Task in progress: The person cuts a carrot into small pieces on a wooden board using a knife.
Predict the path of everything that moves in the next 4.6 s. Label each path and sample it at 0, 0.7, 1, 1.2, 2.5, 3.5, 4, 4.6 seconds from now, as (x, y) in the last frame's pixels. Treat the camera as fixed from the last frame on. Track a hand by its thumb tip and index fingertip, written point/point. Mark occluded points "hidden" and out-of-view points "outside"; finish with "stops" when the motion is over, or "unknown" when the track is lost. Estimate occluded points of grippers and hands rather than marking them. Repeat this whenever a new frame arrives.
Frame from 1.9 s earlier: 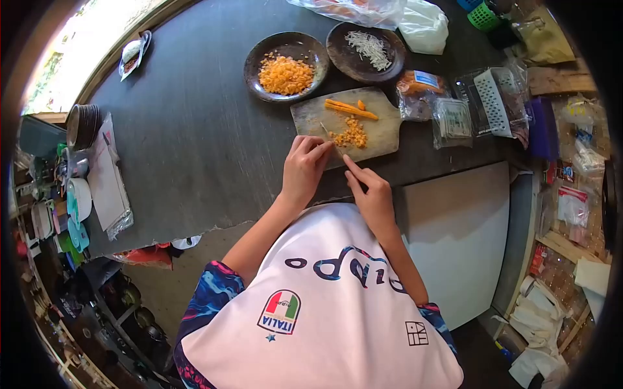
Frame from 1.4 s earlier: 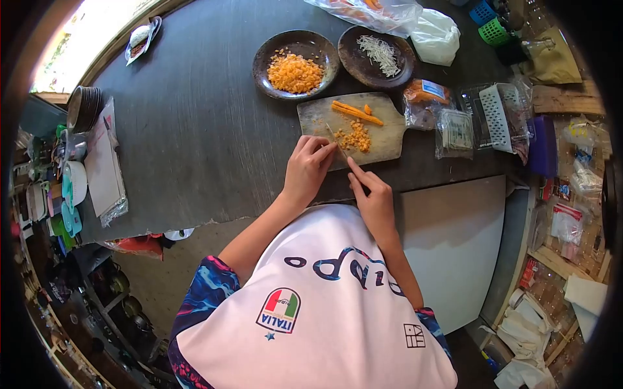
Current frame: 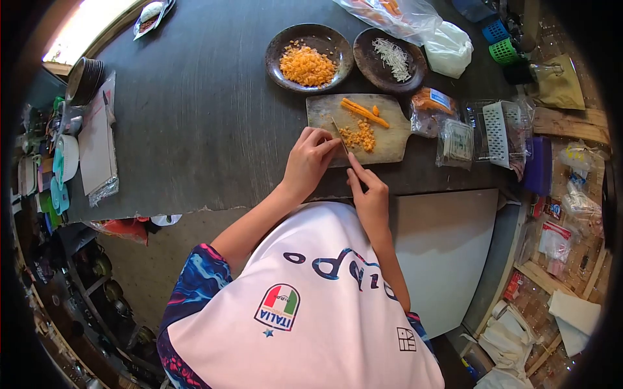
small kitchen knife: (345, 145) (348, 159) (347, 153) stops
right hand: (348, 176)/(350, 155) (353, 189)/(354, 169) (351, 183)/(352, 162) stops

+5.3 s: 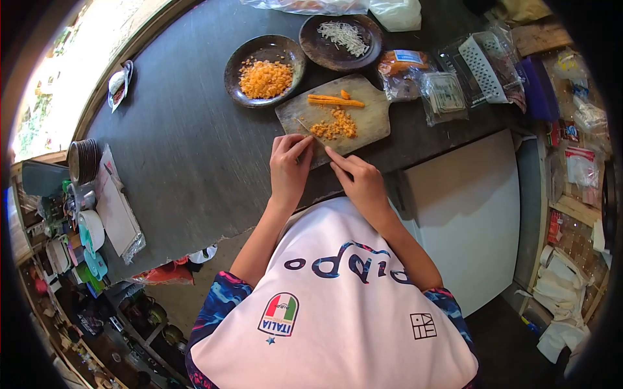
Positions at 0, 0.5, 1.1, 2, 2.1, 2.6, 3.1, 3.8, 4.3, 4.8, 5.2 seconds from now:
small kitchen knife: (317, 140) (320, 140) (320, 141) (341, 145) (339, 145) (338, 142) (340, 148) (331, 139) stops
left hand: (310, 148)/(310, 138) (313, 148)/(313, 138) (312, 147)/(313, 138) (318, 143)/(317, 136) stops
right hand: (333, 167)/(327, 147) (335, 167)/(329, 146) (334, 170)/(328, 150) (354, 171)/(349, 150) (352, 174)/(346, 154) (354, 171)/(348, 149) (358, 182)/(350, 158) (352, 174)/(339, 148) stops

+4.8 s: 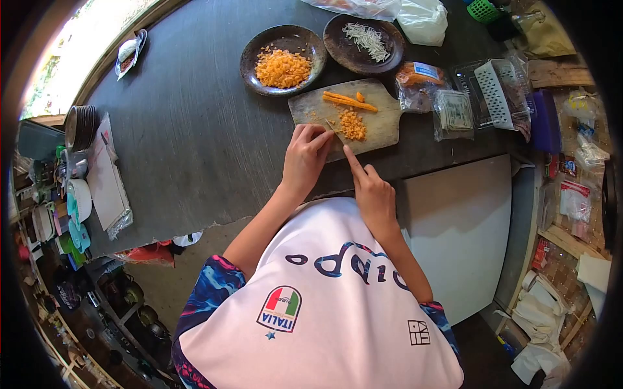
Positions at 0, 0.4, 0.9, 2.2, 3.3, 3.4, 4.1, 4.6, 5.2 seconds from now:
small kitchen knife: (339, 138) (340, 142) (339, 140) (346, 149) (341, 146) (341, 146) (344, 151) (344, 151) (336, 144)
left hand: (329, 141)/(332, 133) (328, 141)/(331, 132) (327, 142)/(330, 133) (334, 149)/(333, 142) (334, 153)/(332, 145) stops
right hand: (356, 177)/(346, 148) (357, 180)/(347, 150) (357, 178)/(346, 150) (372, 183)/(356, 156) (369, 177)/(350, 153) (369, 177)/(351, 153) (367, 180)/(353, 157) (366, 179)/(352, 156) (362, 175)/(346, 151)

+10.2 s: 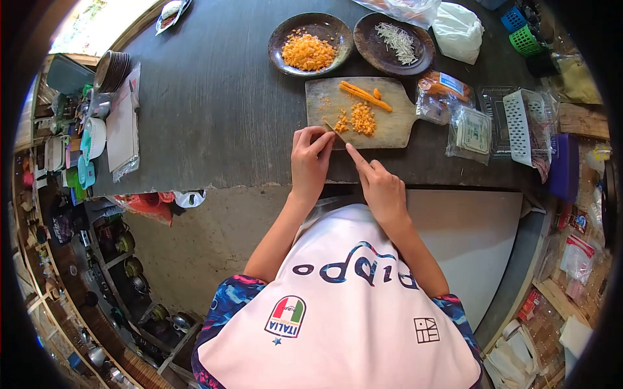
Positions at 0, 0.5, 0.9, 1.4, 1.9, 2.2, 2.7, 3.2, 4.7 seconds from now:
small kitchen knife: (340, 137) (337, 134) (339, 138) (346, 143) (371, 129) (366, 143) (370, 141) (369, 142) (362, 133)
thin carrot strip: (359, 95) (359, 95) (359, 95) (359, 95) (359, 95) (359, 95) (368, 97) (369, 99) (339, 106)
long carrot strip: (367, 95) (367, 95) (367, 95) (367, 95) (367, 95) (367, 95) (372, 97) (372, 96) (350, 96)
left hand: (331, 141)/(332, 134) (331, 141)/(331, 135) (329, 141)/(329, 133) (329, 132)/(328, 127) (328, 120)/(328, 111) (353, 101)/(355, 94) (360, 98)/(360, 93) (359, 101)/(360, 95) (336, 111)/(336, 103)
right hand: (360, 173)/(348, 144) (356, 169)/(346, 142) (356, 172)/(347, 146) (358, 179)/(356, 151) (375, 163)/(375, 136) (373, 179)/(374, 150) (376, 179)/(378, 151) (375, 179)/(376, 151) (364, 158)/(367, 132)

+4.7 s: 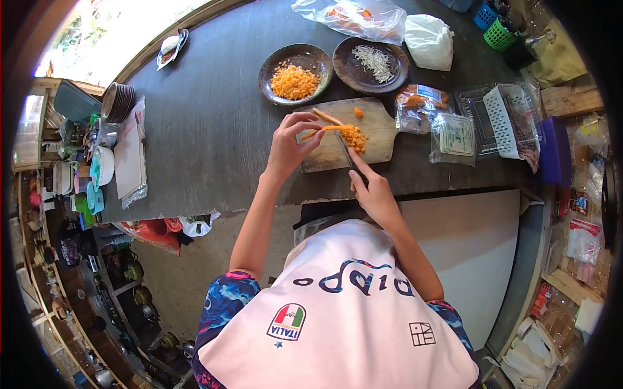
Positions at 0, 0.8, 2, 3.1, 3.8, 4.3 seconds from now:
small kitchen knife: (347, 152) (359, 150) (351, 157) stops
thin carrot strip: (324, 129) (334, 133) (342, 144) hidden hidden hidden
left hand: (321, 134)/(320, 127) (324, 142)/(322, 135) (329, 157)/(341, 143) (333, 152)/(340, 145) stops
right hand: (350, 174)/(351, 150) (363, 171)/(363, 150) (361, 188)/(358, 165) stops

